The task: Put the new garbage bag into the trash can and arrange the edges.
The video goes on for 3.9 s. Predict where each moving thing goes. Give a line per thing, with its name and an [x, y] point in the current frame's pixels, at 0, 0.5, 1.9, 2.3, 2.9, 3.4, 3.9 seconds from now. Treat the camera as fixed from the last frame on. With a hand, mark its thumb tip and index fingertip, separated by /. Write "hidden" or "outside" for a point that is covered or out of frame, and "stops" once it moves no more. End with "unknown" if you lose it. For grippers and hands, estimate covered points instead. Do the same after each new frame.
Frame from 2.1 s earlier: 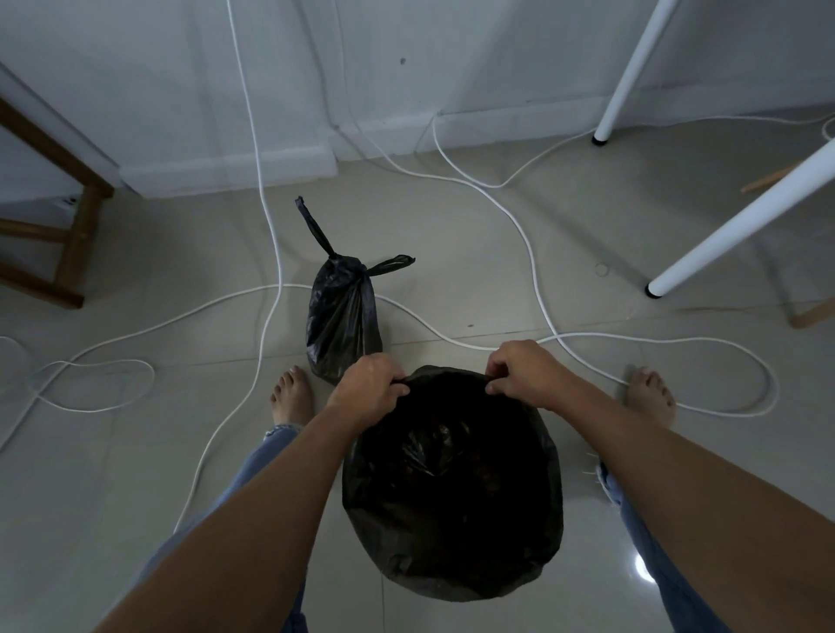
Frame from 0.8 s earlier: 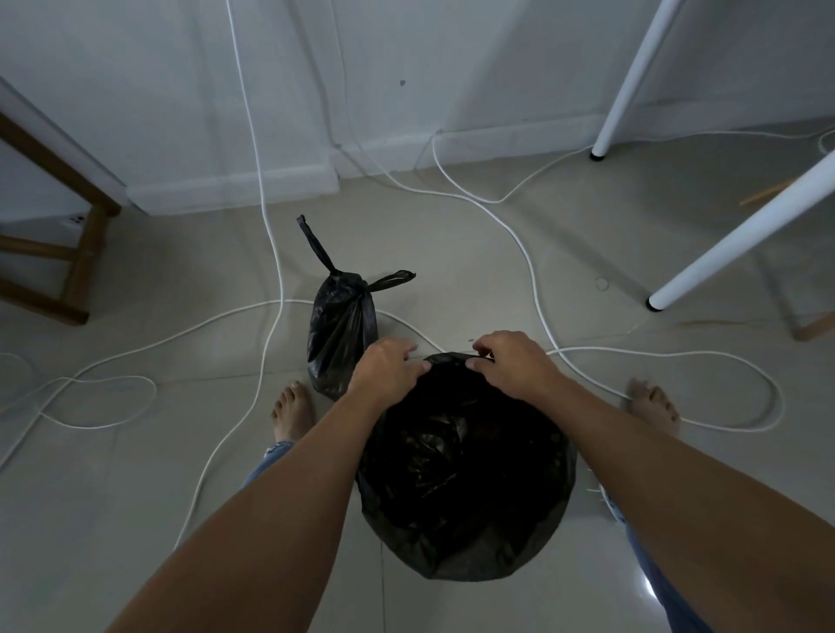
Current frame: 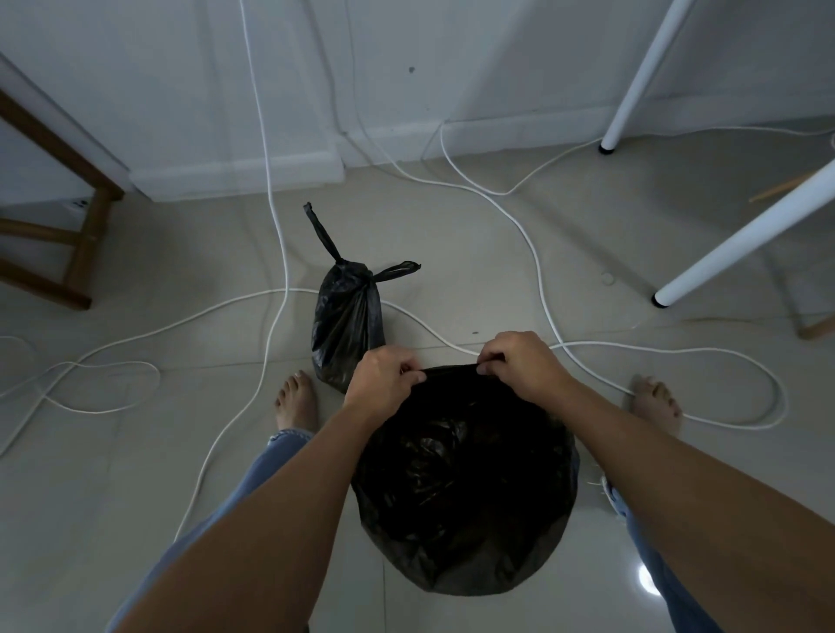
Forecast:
trash can lined with black garbage bag: [465, 479] [466, 483] [469, 491] [460, 492] stops
right hand: [480, 372]/[479, 369] [498, 365]/[484, 370] [487, 387]/[491, 385] [501, 370]/[500, 348] [476, 398]/[497, 384] [491, 394]/[493, 391] [498, 384]/[495, 386]

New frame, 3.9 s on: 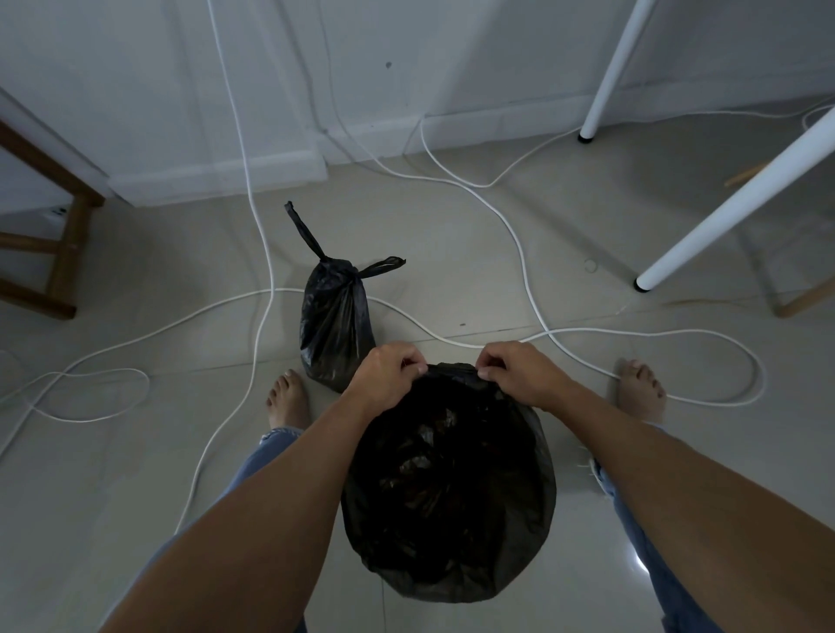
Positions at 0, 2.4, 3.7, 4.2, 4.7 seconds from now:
trash can lined with black garbage bag: [449, 483] [466, 480] [467, 475] [469, 478] [464, 459]
left hand: [419, 365]/[421, 370] [451, 374]/[447, 342] [402, 366]/[414, 364] unknown
right hand: [482, 373]/[479, 374] [496, 377]/[486, 363] [491, 357]/[480, 359] [479, 374]/[479, 365] [482, 366]/[484, 340]

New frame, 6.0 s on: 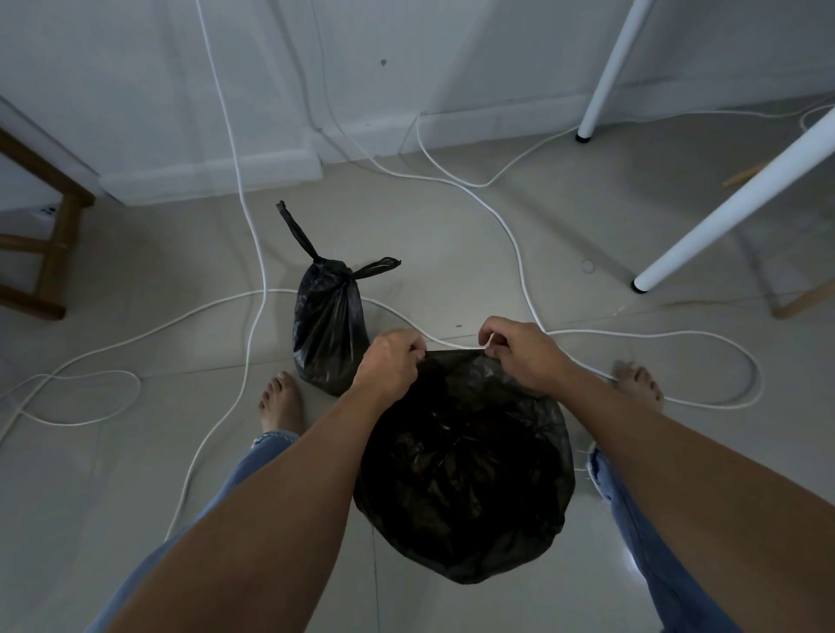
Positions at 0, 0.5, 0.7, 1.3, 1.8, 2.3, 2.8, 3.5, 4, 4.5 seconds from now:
trash can lined with black garbage bag: [465, 466] [464, 468] [466, 474] [462, 457] [463, 456] [465, 459] [464, 458] [462, 462] [466, 466] [465, 426]
left hand: [413, 352]/[419, 354] [431, 366]/[432, 359] [423, 367]/[420, 366] [370, 402]/[362, 406] [429, 354]/[423, 339] [413, 354]/[416, 352] [415, 353]/[417, 357] [404, 351]/[418, 355] [417, 361]/[410, 357] [378, 388]/[363, 392]
right hand: [490, 350]/[484, 348] [479, 361]/[481, 356] [484, 370]/[485, 362] [498, 343]/[495, 331] [473, 359]/[480, 342] [497, 363]/[492, 353] [483, 356]/[485, 353] [494, 348]/[481, 355] [487, 364]/[489, 361] [496, 342]/[497, 323]

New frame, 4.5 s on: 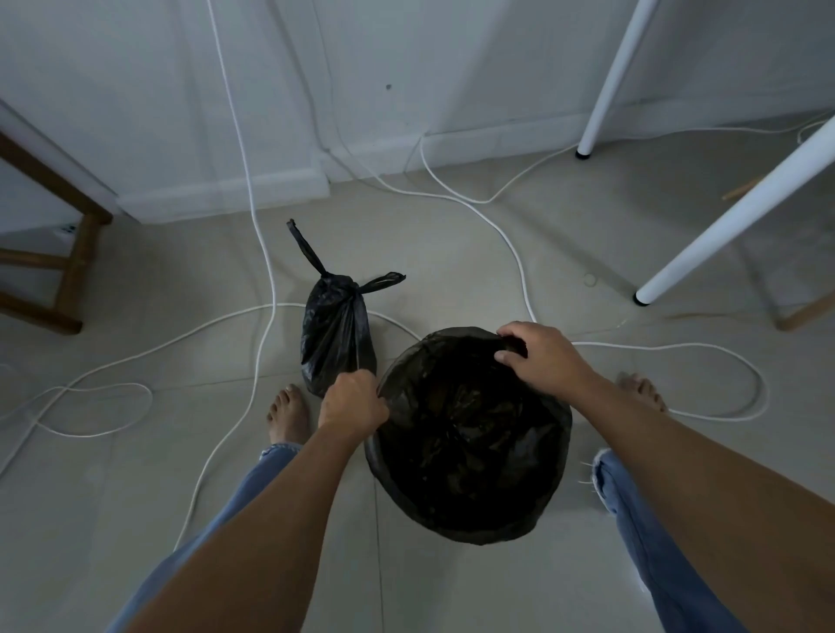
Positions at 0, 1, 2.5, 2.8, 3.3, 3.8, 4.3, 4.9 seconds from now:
trash can lined with black garbage bag: [468, 436] [469, 484] [476, 490] [474, 450] stops
left hand: [383, 399]/[369, 403] [436, 381]/[433, 361] [423, 387]/[412, 383] [391, 400]/[374, 401] [439, 354]/[431, 337] [426, 351]/[430, 352] [432, 353]/[434, 351] [423, 348]/[428, 349]
right hand: [498, 354]/[498, 335] [482, 383]/[484, 361] [487, 384]/[483, 376] [500, 356]/[498, 340] [481, 362]/[490, 342] [489, 346]/[489, 346] [482, 350]/[486, 342] [499, 343]/[492, 342]

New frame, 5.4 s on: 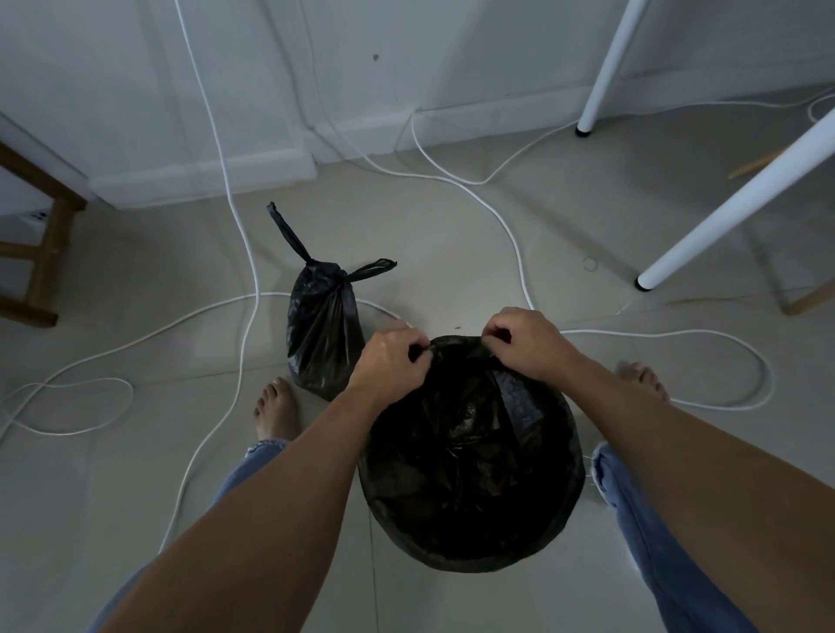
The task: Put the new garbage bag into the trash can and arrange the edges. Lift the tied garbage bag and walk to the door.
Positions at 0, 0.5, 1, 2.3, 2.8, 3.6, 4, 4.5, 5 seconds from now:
trash can lined with black garbage bag: [471, 454] [476, 459] [470, 452] [452, 428] [469, 417] [484, 407] stops
left hand: [428, 354]/[427, 349] [422, 351]/[414, 349] [401, 359]/[396, 358] [432, 466]/[432, 406] unknown
right hand: [487, 342]/[486, 341] [486, 356]/[489, 347] [508, 367]/[511, 353] [481, 463]/[475, 416] [515, 462]/[501, 399] [495, 427]/[501, 359] outside/[383, 441] [294, 436]/[341, 354] [334, 269]/[361, 266]

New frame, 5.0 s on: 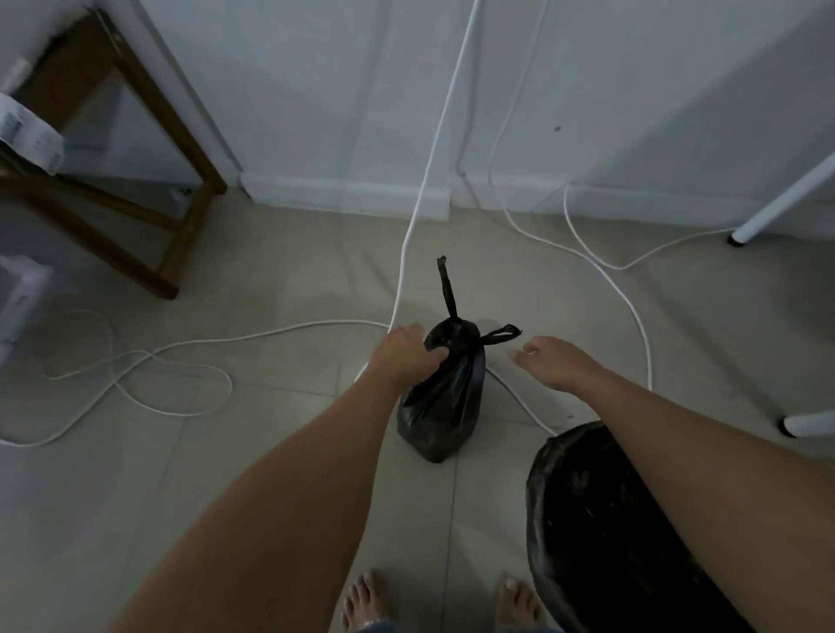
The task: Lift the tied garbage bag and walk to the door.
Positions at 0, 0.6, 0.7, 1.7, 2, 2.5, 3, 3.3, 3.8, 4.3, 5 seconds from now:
left hand: [443, 348]/[416, 333] [450, 307]/[458, 321] [447, 303]/[459, 317] unknown
right hand: [509, 351]/[525, 349] [510, 329]/[518, 353] [509, 317]/[514, 352] unknown

